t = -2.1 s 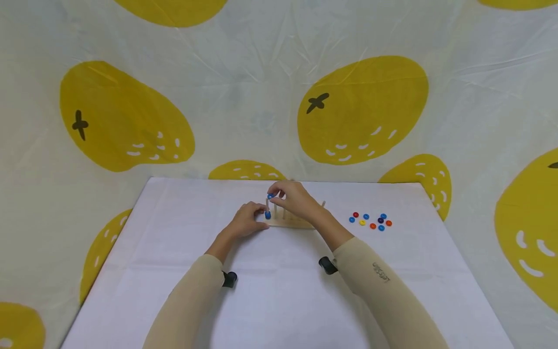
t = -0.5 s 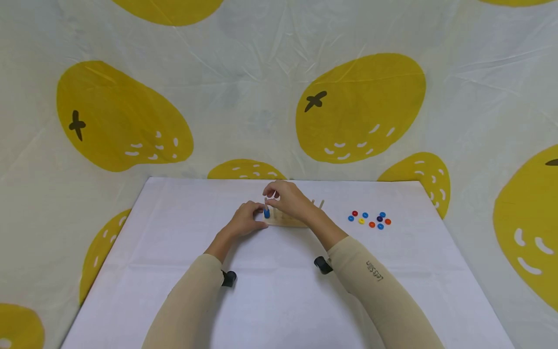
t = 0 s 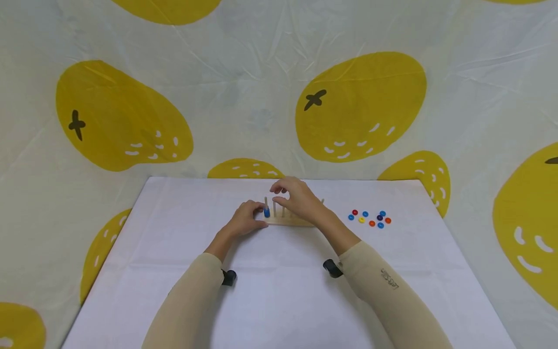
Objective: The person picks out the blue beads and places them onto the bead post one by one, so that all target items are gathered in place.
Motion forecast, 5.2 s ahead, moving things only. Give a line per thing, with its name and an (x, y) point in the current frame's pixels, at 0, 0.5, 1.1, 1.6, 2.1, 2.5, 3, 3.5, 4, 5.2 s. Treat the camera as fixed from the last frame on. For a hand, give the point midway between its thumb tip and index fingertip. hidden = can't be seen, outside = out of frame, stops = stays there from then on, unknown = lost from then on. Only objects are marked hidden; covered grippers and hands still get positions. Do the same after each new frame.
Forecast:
blue bead: (380, 225) (380, 225) (380, 225) (380, 225) (380, 225) (381, 225) (382, 225) (382, 226) (381, 224) (333, 202)
right hand: (277, 196) (305, 205) (353, 217) (381, 221) (387, 226) (386, 226) (387, 227) (388, 228) (386, 227) (338, 205)

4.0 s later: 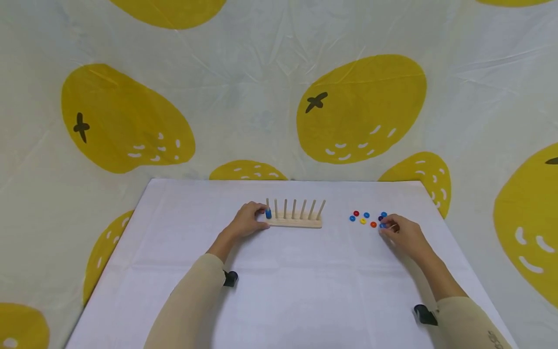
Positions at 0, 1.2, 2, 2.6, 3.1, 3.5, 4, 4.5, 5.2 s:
blue bead: (383, 225) (335, 203) (299, 193) (279, 193) (271, 196) (267, 198) (267, 199) (268, 209) (268, 209)
right hand: (388, 228) (340, 206) (303, 196) (284, 195) (275, 198) (271, 200) (271, 201) (271, 199) (285, 198)

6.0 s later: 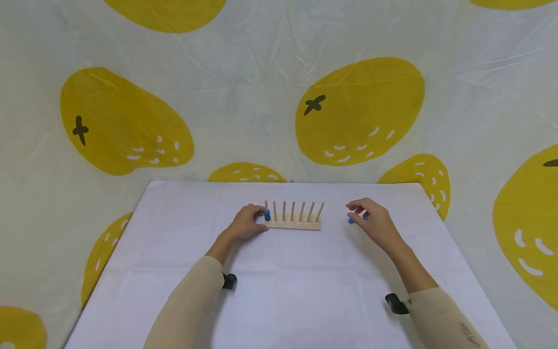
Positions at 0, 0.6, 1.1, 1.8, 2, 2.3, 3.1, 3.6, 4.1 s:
blue bead: (383, 217) (383, 217) (383, 216) (383, 216) (384, 215) (383, 215) (386, 210) (377, 203) (357, 198)
right hand: (355, 212) (388, 214) (390, 216) (390, 217) (389, 217) (389, 217) (391, 212) (382, 205) (362, 201)

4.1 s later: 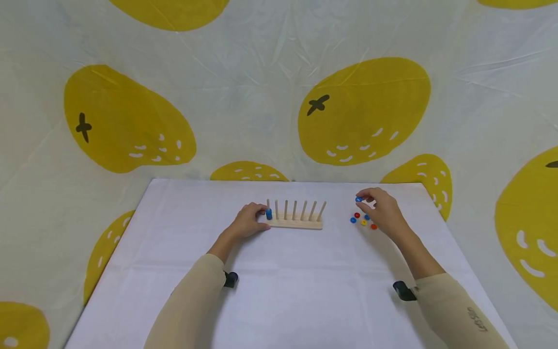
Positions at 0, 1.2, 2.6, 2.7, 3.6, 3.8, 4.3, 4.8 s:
blue bead: (359, 199) (285, 196) (268, 201) (268, 201) (268, 201) (269, 209) stops
right hand: (364, 201) (289, 198) (272, 202) (272, 202) (271, 203) (272, 201) (278, 200) (299, 202)

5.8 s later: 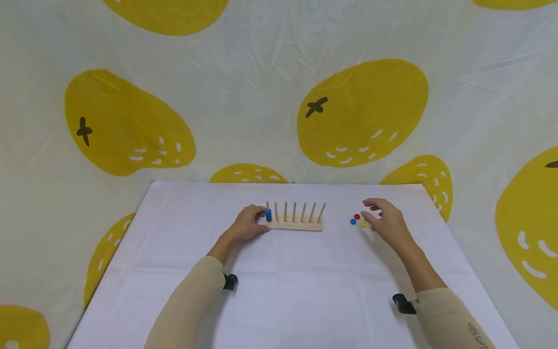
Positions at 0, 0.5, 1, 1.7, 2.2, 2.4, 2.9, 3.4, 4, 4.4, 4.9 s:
blue bead: (367, 218) (367, 218) (368, 218) (368, 218) (369, 216) (370, 214) (364, 209) (348, 198) (309, 194) (286, 195) (270, 197)
right hand: (370, 209) (375, 215) (373, 219) (373, 220) (373, 218) (375, 216) (369, 211) (352, 200) (313, 196) (290, 198) (274, 200)

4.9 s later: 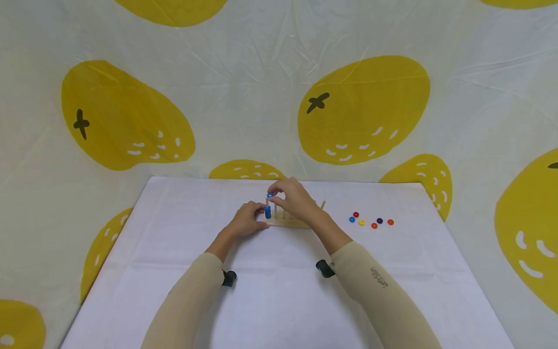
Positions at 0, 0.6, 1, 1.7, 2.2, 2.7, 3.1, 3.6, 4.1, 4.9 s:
blue bead: (269, 194) (266, 198) (266, 198) (266, 199) (267, 205) stops
right hand: (273, 197) (271, 199) (271, 200) (270, 200) (272, 198) (289, 199) (313, 207) (345, 216) (358, 220) (357, 221)

